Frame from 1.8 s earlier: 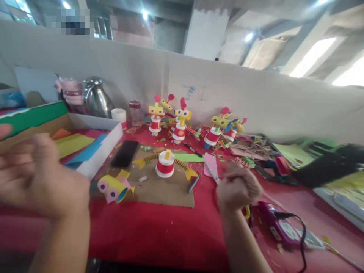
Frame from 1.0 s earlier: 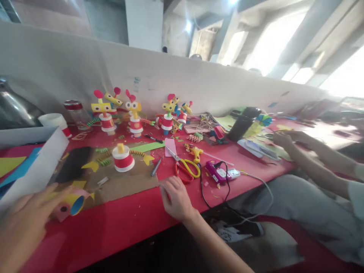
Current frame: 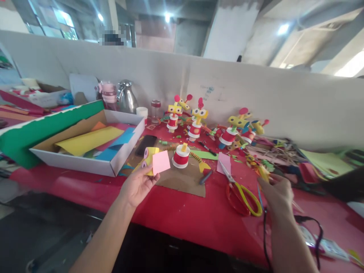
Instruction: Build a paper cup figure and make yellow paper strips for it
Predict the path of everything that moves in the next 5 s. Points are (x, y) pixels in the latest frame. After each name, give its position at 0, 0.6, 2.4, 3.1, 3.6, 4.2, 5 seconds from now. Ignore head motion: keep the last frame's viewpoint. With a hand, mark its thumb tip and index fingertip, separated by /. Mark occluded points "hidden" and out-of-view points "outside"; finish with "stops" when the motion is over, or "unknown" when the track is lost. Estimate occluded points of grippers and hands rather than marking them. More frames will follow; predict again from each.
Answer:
yellow paper tube head with pink eyes: (150, 160) (166, 179) (144, 172) (161, 175) (163, 177) stops
pink paper square: (161, 162) (175, 186) (217, 155) stops
yellow hot glue gun: (263, 174) (263, 174) (263, 171) (212, 198) (203, 198) (203, 196) (198, 198)
left hand: (152, 165)/(151, 156) (167, 188)/(165, 169) (141, 177)/(145, 165) (154, 177)/(160, 173) (155, 179)/(160, 179) (159, 178)/(161, 172) (156, 178)/(158, 174)

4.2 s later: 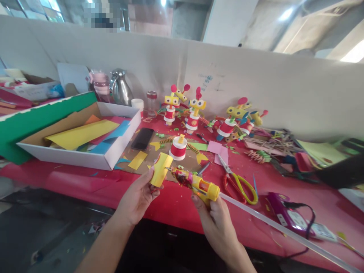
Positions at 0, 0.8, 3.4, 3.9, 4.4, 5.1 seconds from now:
yellow paper tube head with pink eyes: (161, 170) (159, 170) (181, 120) (188, 123) (186, 127) (184, 130)
yellow hot glue gun: (200, 187) (195, 188) (256, 169) stops
left hand: (155, 170)/(157, 164) (153, 170)/(155, 166) (181, 117)/(179, 111) (183, 120)/(180, 111) (182, 142)/(176, 136) (182, 141)/(178, 141)
right hand: (194, 195)/(191, 195) (190, 195)/(186, 195) (250, 144)/(247, 143) (189, 122)/(188, 116) (187, 123)/(187, 120) (183, 128)/(183, 122)

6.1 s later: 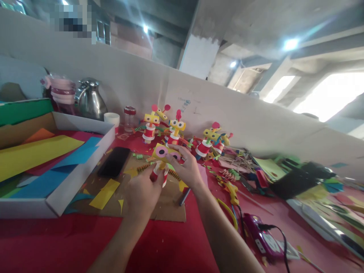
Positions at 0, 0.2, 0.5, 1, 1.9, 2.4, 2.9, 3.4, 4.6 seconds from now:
left hand: (162, 170)/(156, 166) (154, 179)/(150, 172) (144, 191)/(142, 185) (127, 210)/(137, 198) (157, 177)/(154, 170) (153, 159)/(150, 149) (155, 161)/(155, 163) (153, 162)/(154, 164) (114, 167)/(110, 156)
right hand: (167, 154)/(167, 146) (170, 153)/(168, 145) (187, 149)/(180, 143) (202, 181)/(196, 191) (171, 160)/(166, 144) (174, 170)/(176, 161) (171, 167)/(168, 164) (169, 167)/(168, 166) (171, 164)/(171, 162)

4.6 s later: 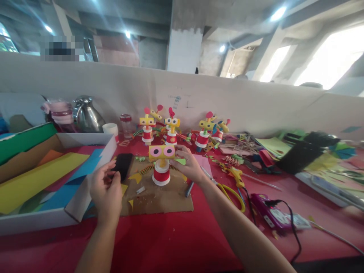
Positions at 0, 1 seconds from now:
left hand: (118, 173)/(112, 163) (174, 242)/(182, 242)
right hand: (169, 161)/(169, 158) (167, 239)/(155, 222)

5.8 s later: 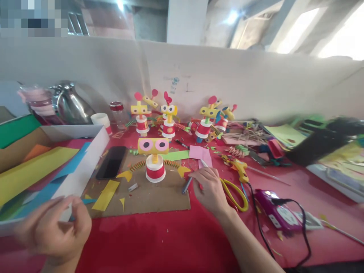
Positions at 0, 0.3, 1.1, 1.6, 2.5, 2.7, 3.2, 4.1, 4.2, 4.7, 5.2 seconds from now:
right hand: (196, 177)/(188, 176) (202, 176)/(194, 175) (188, 145)/(183, 138) (151, 145)/(147, 133) (155, 155)/(149, 143) (160, 154)/(162, 138) (156, 157)/(154, 155) stops

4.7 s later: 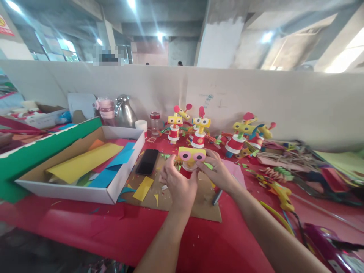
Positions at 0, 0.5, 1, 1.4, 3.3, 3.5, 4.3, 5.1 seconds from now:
left hand: (196, 168)/(174, 155) (184, 171)/(168, 157) (194, 171)/(176, 153) (194, 171)/(175, 151) (176, 219)/(179, 223) (173, 220)/(177, 221) (164, 161)/(166, 161) (165, 149)/(165, 143)
right hand: (197, 161)/(191, 161) (197, 162)/(192, 162) (196, 162)/(191, 163) (196, 163)/(193, 158) (203, 166)/(202, 161) (205, 170)/(203, 163) (212, 158)/(211, 156) (242, 170)/(239, 167)

